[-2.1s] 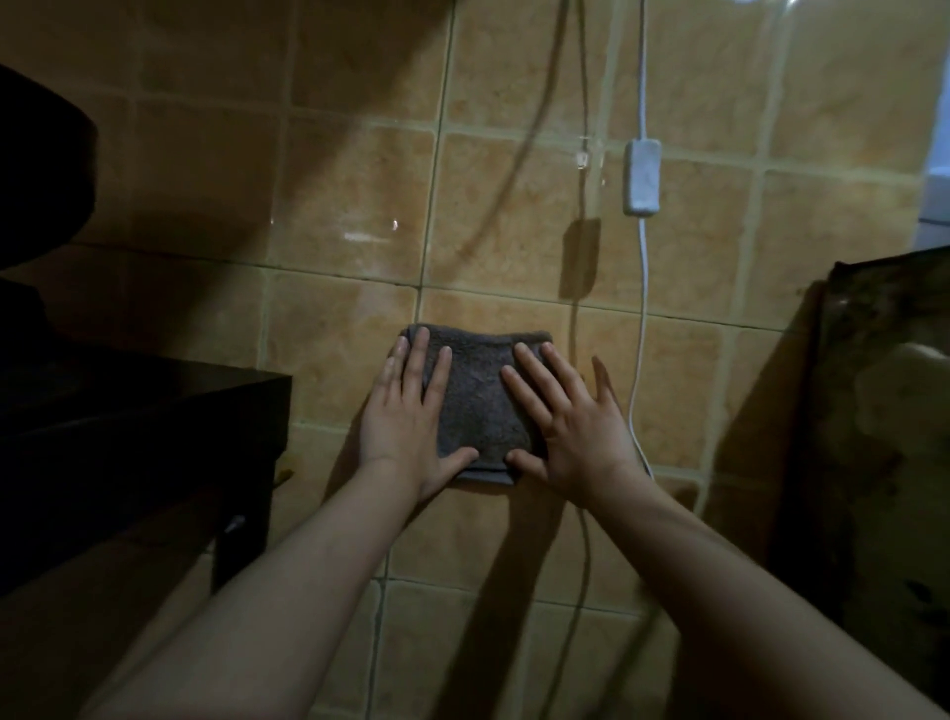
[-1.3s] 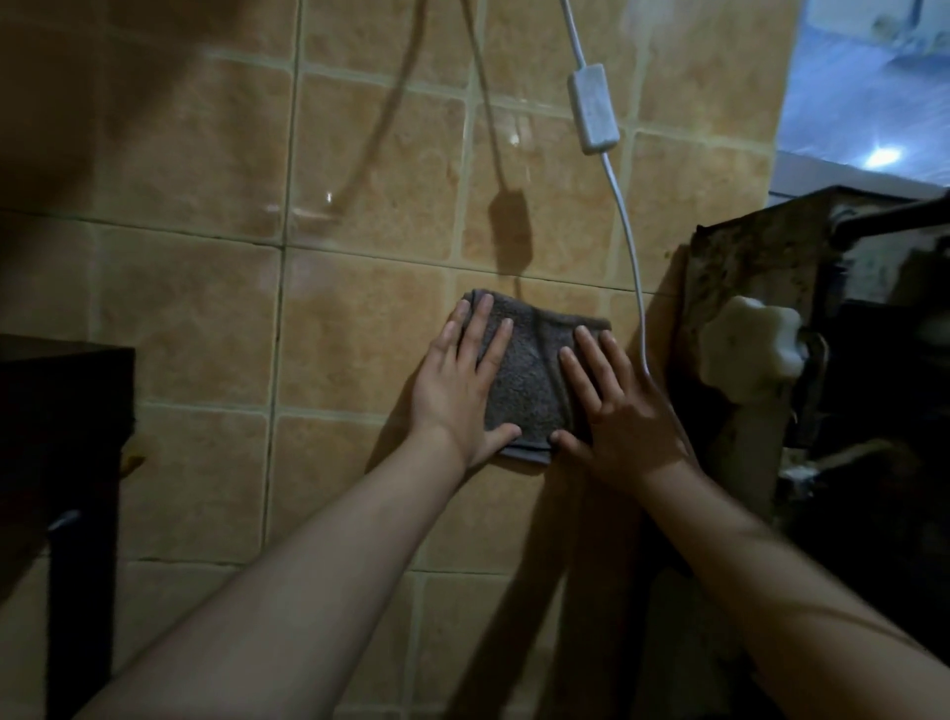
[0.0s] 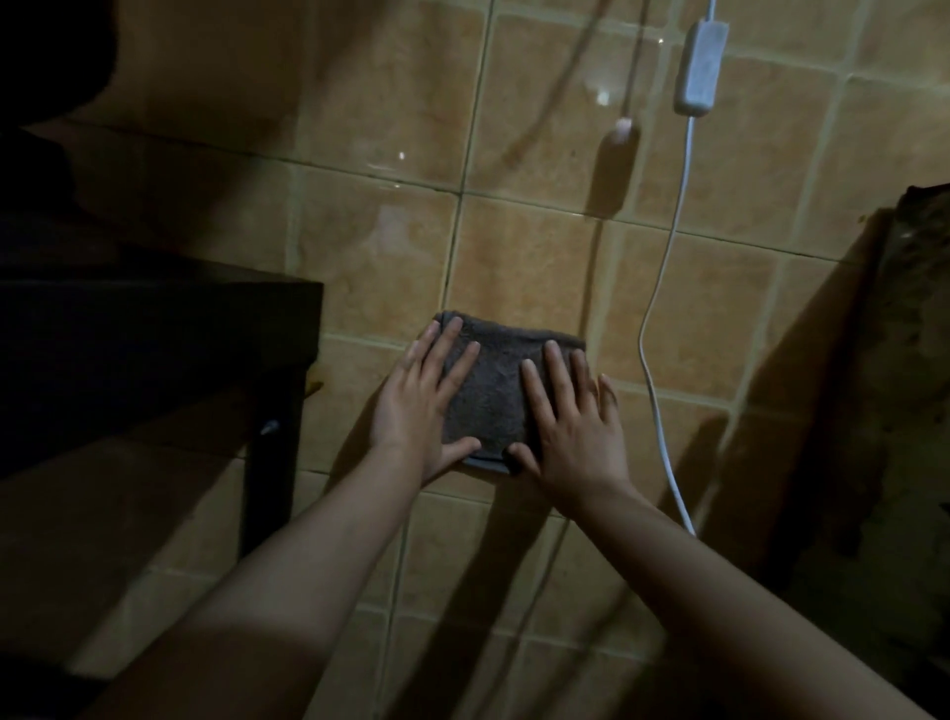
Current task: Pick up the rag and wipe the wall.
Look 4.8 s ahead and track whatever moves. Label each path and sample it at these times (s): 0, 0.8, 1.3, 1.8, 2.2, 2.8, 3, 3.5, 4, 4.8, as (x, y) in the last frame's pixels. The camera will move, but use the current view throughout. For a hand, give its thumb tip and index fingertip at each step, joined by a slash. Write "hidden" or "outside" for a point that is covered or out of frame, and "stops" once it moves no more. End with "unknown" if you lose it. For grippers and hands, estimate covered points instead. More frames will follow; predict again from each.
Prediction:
folded gray rag: (499, 393) (419, 469) (447, 500) (581, 498) (617, 504) (548, 551) (490, 554) (395, 572) (394, 630) (574, 622)
left hand: (489, 425)/(462, 326) (423, 496)/(369, 416) (453, 527)/(406, 447) (559, 525)/(553, 441) (598, 532)/(596, 453) (537, 587)/(517, 511) (480, 587)/(455, 510) (390, 604)/(356, 529) (382, 662)/(355, 590) (546, 659)/(548, 583)
right hand: (503, 441)/(529, 354) (441, 514)/(453, 427) (473, 543)/(482, 459) (600, 535)/(620, 462) (627, 543)/(655, 469) (567, 600)/(586, 518) (511, 602)/(533, 517) (425, 614)/(433, 535) (427, 672)/(433, 594) (606, 667)/(620, 585)

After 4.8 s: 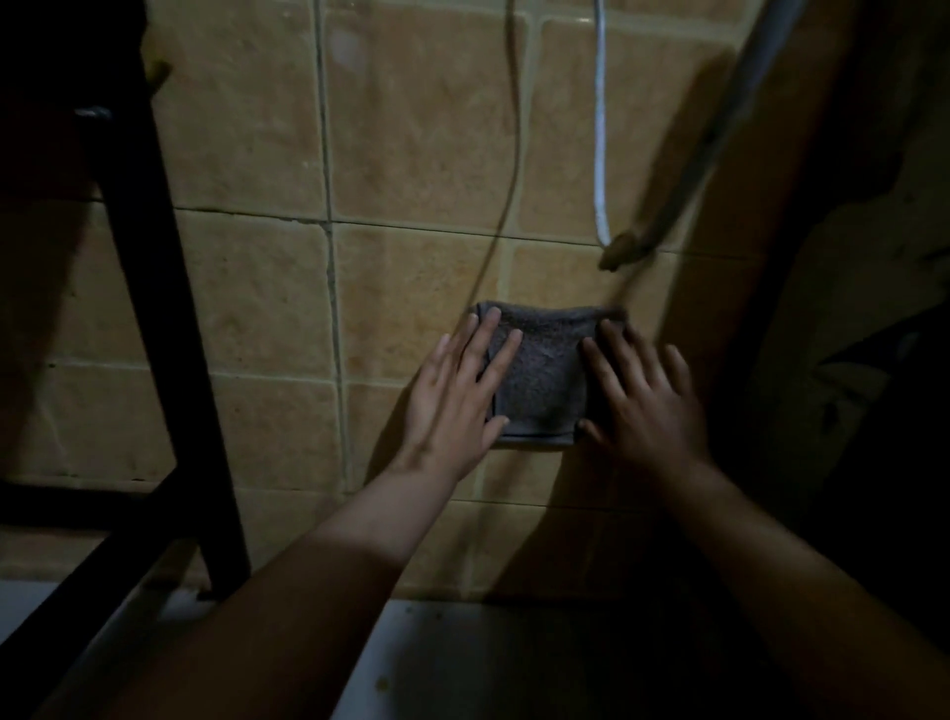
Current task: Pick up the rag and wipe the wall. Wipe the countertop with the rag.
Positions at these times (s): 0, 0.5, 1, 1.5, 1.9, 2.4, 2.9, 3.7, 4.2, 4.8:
folded gray rag: (543, 373) (562, 420) (526, 456) (409, 457) (366, 452) (364, 483) (466, 504) (507, 520) (520, 630) outside
left hand: (514, 411)/(508, 320) (527, 456)/(536, 375) (493, 500)/(491, 419) (383, 491)/(371, 422) (352, 484)/(313, 416) (349, 516)/(320, 453) (439, 537)/(428, 470) (498, 549)/(477, 484) (493, 657)/(491, 578) outside/(499, 681)
right hand: (582, 421)/(595, 331) (588, 463)/(609, 388) (553, 495)/(571, 419) (451, 497)/(450, 421) (403, 490)/(403, 416) (415, 515)/(400, 453) (519, 527)/(511, 474) (524, 547)/(541, 486) (552, 664)/(556, 603) outside/(558, 698)

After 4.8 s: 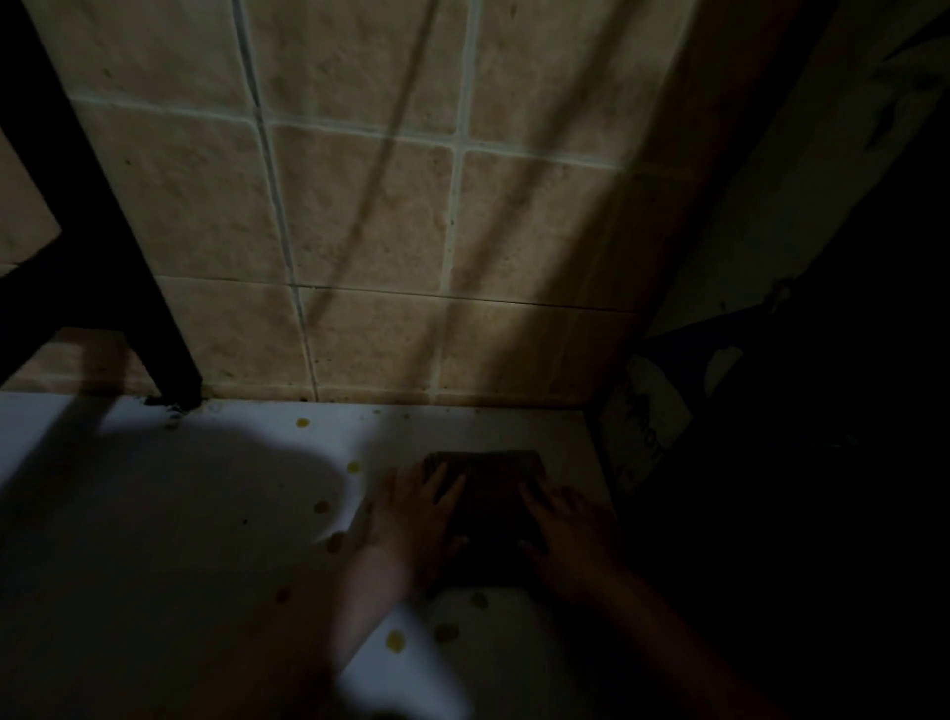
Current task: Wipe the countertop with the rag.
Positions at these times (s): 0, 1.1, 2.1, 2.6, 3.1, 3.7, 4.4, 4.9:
folded gray rag: (485, 517) (500, 458) (366, 457) (335, 460) (304, 451) (280, 479) (254, 604) (278, 588)
left hand: (467, 525)/(466, 461) (491, 465)/(483, 408) (350, 466)/(338, 404) (324, 482)/(320, 416) (293, 456)/(283, 398) (268, 499)/(249, 431) (245, 635)/(213, 546) (271, 608)/(241, 516)
right hand: (515, 534)/(520, 474) (519, 463)/(535, 414) (383, 458)/(397, 412) (349, 482)/(366, 422) (313, 460)/(319, 409) (286, 497)/(294, 440) (272, 633)/(277, 550) (306, 589)/(308, 520)

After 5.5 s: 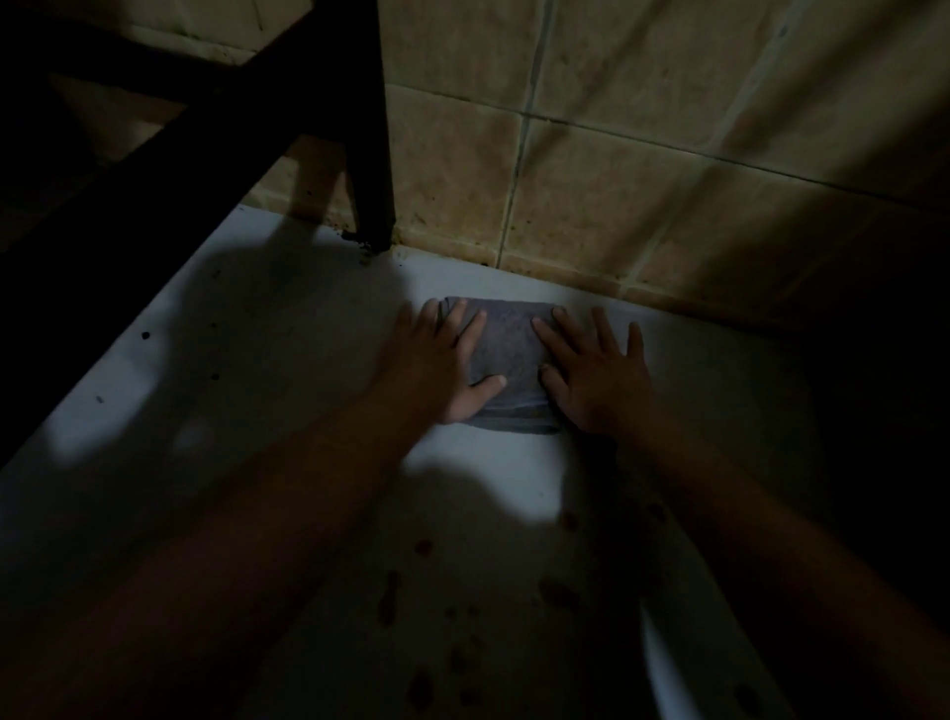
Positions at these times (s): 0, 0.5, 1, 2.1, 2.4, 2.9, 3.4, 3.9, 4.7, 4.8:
folded gray rag: (505, 364) (511, 369) (519, 402) (541, 488) (551, 511) (599, 467) (618, 448) (602, 481) (598, 492) (603, 485)
left hand: (505, 373)/(483, 300) (513, 393)/(493, 320) (510, 414)/(504, 345) (529, 536)/(523, 425) (543, 544)/(541, 437) (598, 479)/(590, 393) (615, 465)/(614, 379) (589, 510)/(591, 415) (589, 529)/(595, 419) (603, 521)/(603, 416)
right hand: (540, 362)/(539, 310) (547, 378)/(548, 324) (556, 421)/(560, 368) (558, 517)/(573, 444) (579, 545)/(594, 463) (637, 475)/(646, 408) (651, 460)/(666, 397) (610, 518)/(646, 443) (616, 538)/(653, 452) (630, 526)/(657, 442)

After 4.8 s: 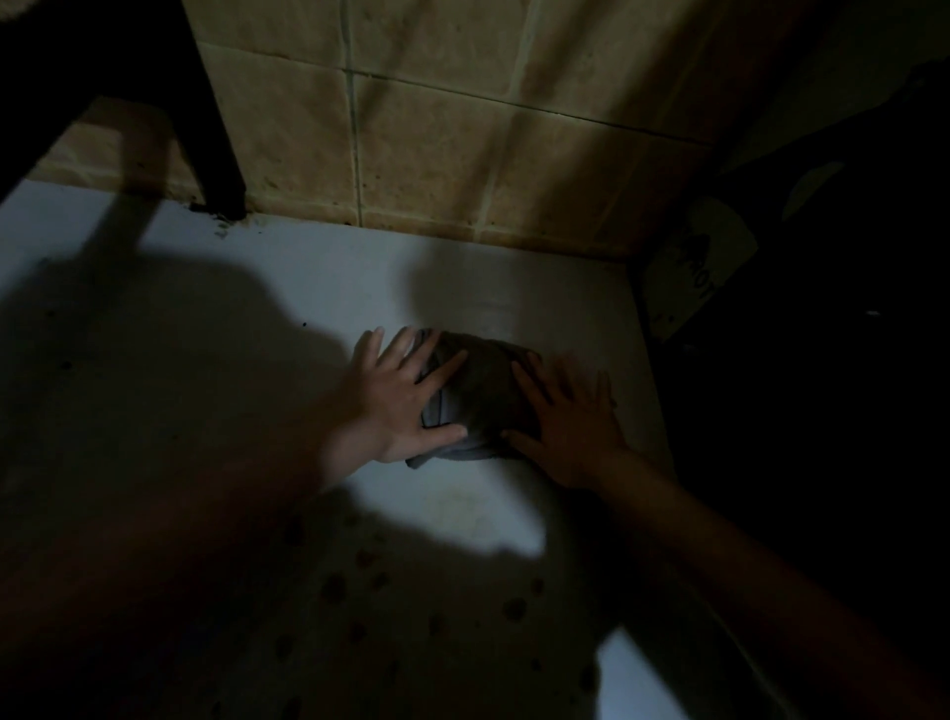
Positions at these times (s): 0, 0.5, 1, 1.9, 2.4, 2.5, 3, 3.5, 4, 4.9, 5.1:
folded gray rag: (475, 396) (534, 374) (582, 397) (581, 408) (578, 415) (580, 419) (572, 509) (594, 483) (598, 468) (575, 575) (551, 555)
left hand: (474, 421)/(467, 339) (533, 397)/(528, 324) (575, 416)/(581, 350) (573, 420)/(556, 353) (561, 441)/(565, 359) (562, 449)/(564, 365) (564, 546)/(568, 442) (584, 508)/(587, 419) (597, 496)/(598, 408) (572, 612)/(563, 485) (547, 589)/(537, 461)
right hand: (501, 425)/(515, 354) (558, 398)/(572, 336) (595, 436)/(623, 371) (598, 442)/(618, 386) (587, 457)/(603, 383) (588, 462)/(602, 389) (583, 554)/(608, 472) (601, 513)/(628, 444) (606, 505)/(638, 438) (583, 615)/(618, 521) (558, 597)/(589, 501)

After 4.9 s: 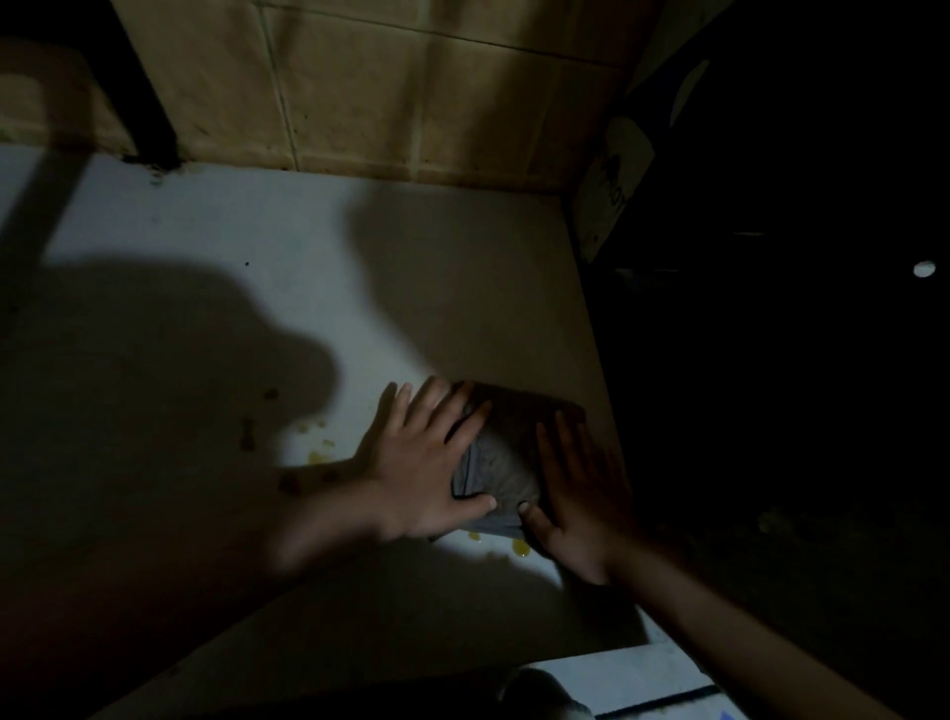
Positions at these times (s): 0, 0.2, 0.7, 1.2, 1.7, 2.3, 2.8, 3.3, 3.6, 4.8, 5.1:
folded gray rag: (508, 460) (486, 446) (424, 412) (395, 445) (366, 440) (258, 417) (255, 415) (243, 453) (239, 539) (284, 510) (287, 520)
left hand: (504, 488)/(493, 384) (480, 469)/(469, 366) (409, 443)/(391, 351) (381, 490)/(349, 405) (354, 474)/(325, 393) (239, 449)/(191, 359) (248, 440)/(205, 362) (249, 496)/(192, 402) (226, 605)/(176, 522) (278, 565)/(243, 479) (282, 568)/(247, 454)
right hand: (517, 495)/(546, 415) (495, 482)/(521, 401) (430, 446)/(447, 367) (410, 483)/(423, 398) (381, 463)/(380, 378) (285, 427)/(258, 351) (285, 431)/(260, 354) (260, 483)/(254, 395) (274, 582)/(271, 492) (301, 539)/(327, 439) (308, 567)/(311, 450)

